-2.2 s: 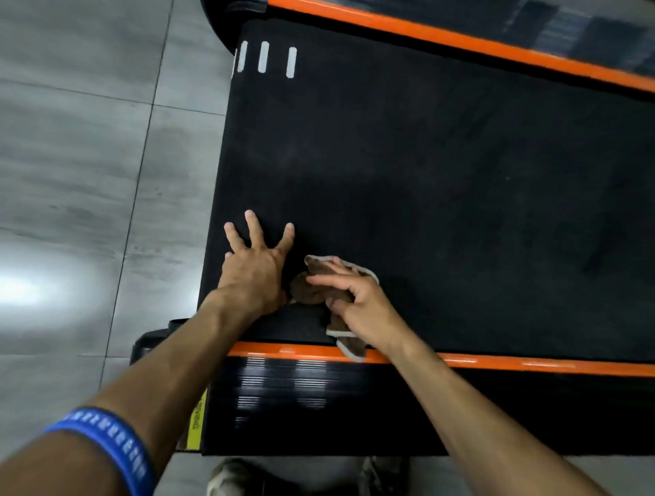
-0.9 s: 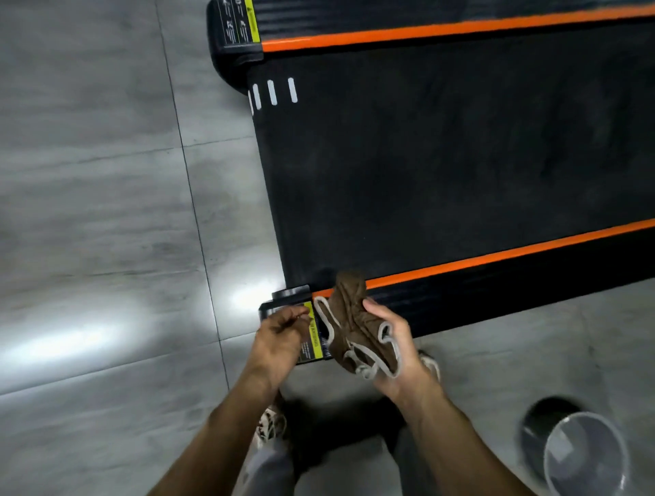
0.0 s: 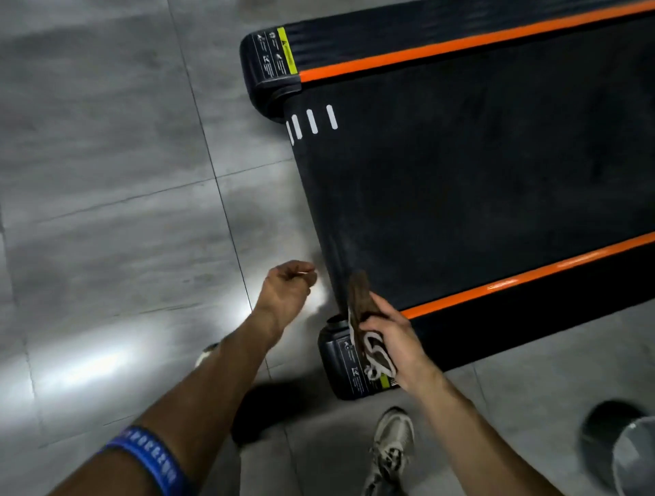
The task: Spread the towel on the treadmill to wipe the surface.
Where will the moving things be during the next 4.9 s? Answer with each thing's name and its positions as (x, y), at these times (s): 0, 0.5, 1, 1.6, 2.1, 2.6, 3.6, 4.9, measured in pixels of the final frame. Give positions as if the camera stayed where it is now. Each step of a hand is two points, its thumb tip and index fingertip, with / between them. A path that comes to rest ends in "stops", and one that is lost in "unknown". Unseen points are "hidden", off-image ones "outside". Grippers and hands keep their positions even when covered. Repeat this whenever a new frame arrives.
brown towel with white trim: (366, 332) (341, 253) (338, 252) (300, 145) (317, 175) (310, 158) (311, 123) (367, 294)
left hand: (309, 279)/(317, 271) (330, 248)/(335, 224) (358, 275)/(363, 239) (307, 141)/(302, 122) (322, 183)/(316, 162) (320, 171)/(317, 150) (321, 135)/(324, 122) (374, 281)/(382, 275)
right hand: (358, 328)/(355, 292) (328, 266)/(339, 234) (363, 269)/(361, 259) (360, 254)/(363, 238) (359, 252)/(363, 238) (362, 253)/(363, 239) (362, 250)/(363, 238) (394, 307)/(396, 291)

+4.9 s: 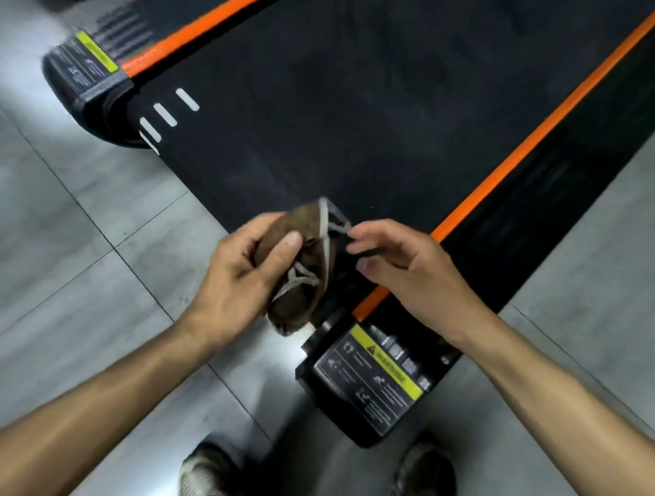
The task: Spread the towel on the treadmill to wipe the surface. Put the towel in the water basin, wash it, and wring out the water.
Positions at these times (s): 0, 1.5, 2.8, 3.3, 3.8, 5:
brown towel with white trim: (300, 264) hidden outside outside outside outside

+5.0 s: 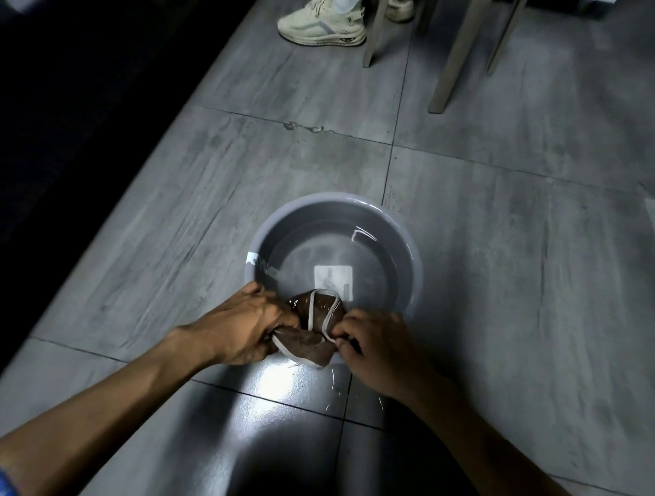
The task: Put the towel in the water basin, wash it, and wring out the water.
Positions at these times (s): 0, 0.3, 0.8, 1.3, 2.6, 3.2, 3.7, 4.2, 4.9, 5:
brown towel with white trim: (309, 327) (323, 320) (330, 299) (323, 270) (323, 268) (323, 291) (318, 284) (320, 278) (323, 287) (323, 281)
left hand: (280, 349)/(292, 335) (312, 327)/(302, 316) (315, 300)/(315, 280) (320, 262)/(323, 251) (319, 261)/(325, 259) (325, 288)/(316, 272) (318, 260)/(331, 268) (319, 251)/(333, 266) (318, 248)/(335, 267) (315, 243)/(337, 260)
right hand: (338, 342)/(334, 338) (366, 303)/(344, 291) (342, 300)/(333, 266) (310, 265)/(315, 251) (302, 260)/(313, 248) (333, 279)/(338, 265) (325, 262)/(315, 261) (317, 250)/(324, 256) (335, 275)/(325, 257) (324, 260)/(315, 248)

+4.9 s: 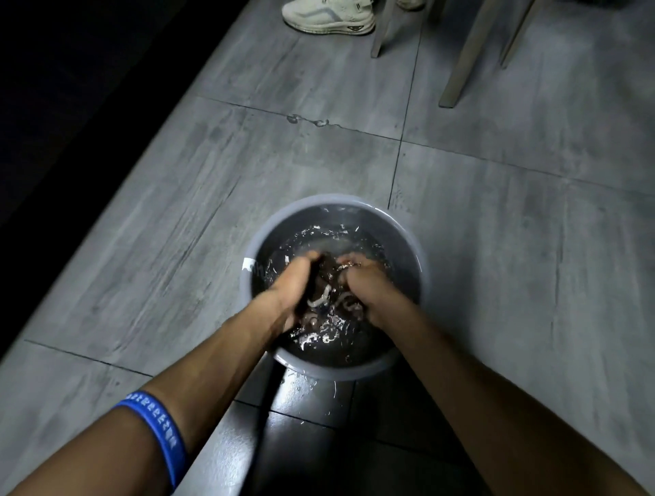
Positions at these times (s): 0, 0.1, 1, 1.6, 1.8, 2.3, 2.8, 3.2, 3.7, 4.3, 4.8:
brown towel with white trim: (326, 291) (326, 285) (330, 289) (324, 289) (312, 282) (323, 283) (339, 292) (341, 289) (344, 288) (245, 300) hidden
round grey plastic basin: (335, 286) (335, 286) (335, 286) (335, 286) (335, 286) (335, 286) (335, 286) (335, 286) (338, 287) (260, 300) hidden
left hand: (322, 250)/(339, 270) (319, 245)/(342, 263) (323, 251)/(314, 268) (313, 252)/(332, 267) (309, 251)/(325, 255) (320, 242)/(335, 265) (320, 282)/(318, 266) (312, 295)/(328, 271) (260, 298)/(257, 275) (137, 354)/(131, 318) unknown
right hand: (339, 279)/(329, 259) (328, 264)/(319, 251) (338, 250)/(342, 267) (332, 270)/(319, 257) (303, 250)/(293, 238) (320, 244)/(335, 258) (358, 273)/(363, 263) (360, 287)/(362, 286) (412, 258)/(421, 257) (359, 236)/(372, 255) unknown

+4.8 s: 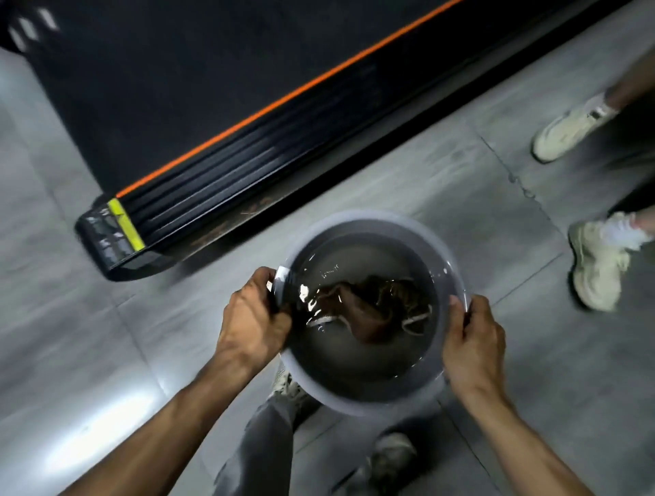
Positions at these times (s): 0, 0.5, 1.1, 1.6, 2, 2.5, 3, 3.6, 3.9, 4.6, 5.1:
brown towel with white trim: (368, 307) (48, 363) hidden hidden hidden outside outside outside outside outside outside
round grey plastic basin: (368, 312) (56, 362) hidden hidden hidden outside outside outside outside outside outside
left hand: (275, 319)/(279, 289) outside unknown
right hand: (451, 296)/(452, 315) (244, 258)/(252, 298) unknown

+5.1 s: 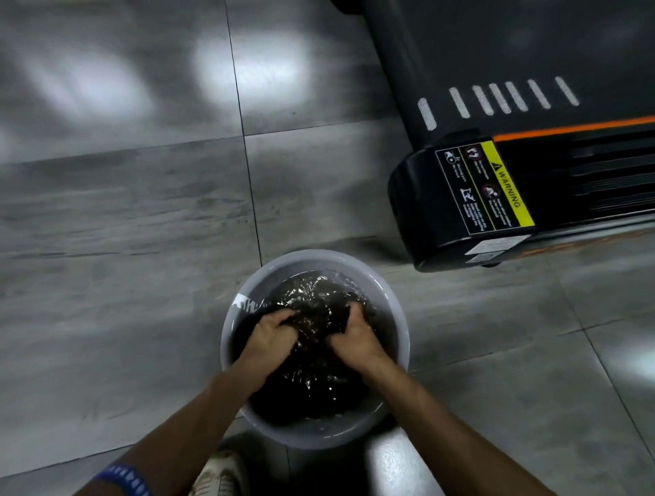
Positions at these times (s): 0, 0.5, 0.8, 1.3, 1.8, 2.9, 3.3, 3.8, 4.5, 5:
brown towel with white trim: (313, 332) (309, 306) (314, 335) (314, 331) (303, 321) (327, 322) (329, 307) (323, 306) (326, 317) (330, 338)
left hand: (296, 336)/(312, 315) (321, 304)/(328, 292) (304, 301)/(315, 311) (306, 321)/(316, 307) (305, 309)/(319, 310) (312, 363)/(311, 303) (321, 328)/(326, 293) (326, 335)/(326, 279) (335, 340)/(341, 292) (311, 331)/(331, 298)
right hand: (324, 343)/(334, 306) (286, 307)/(301, 270) (311, 296)/(325, 311) (328, 336)/(319, 309) (291, 318)/(309, 280) (333, 319)/(327, 297) (344, 325)/(341, 282) (331, 329)/(337, 290) (344, 301)/(318, 305) (318, 362)/(318, 350)

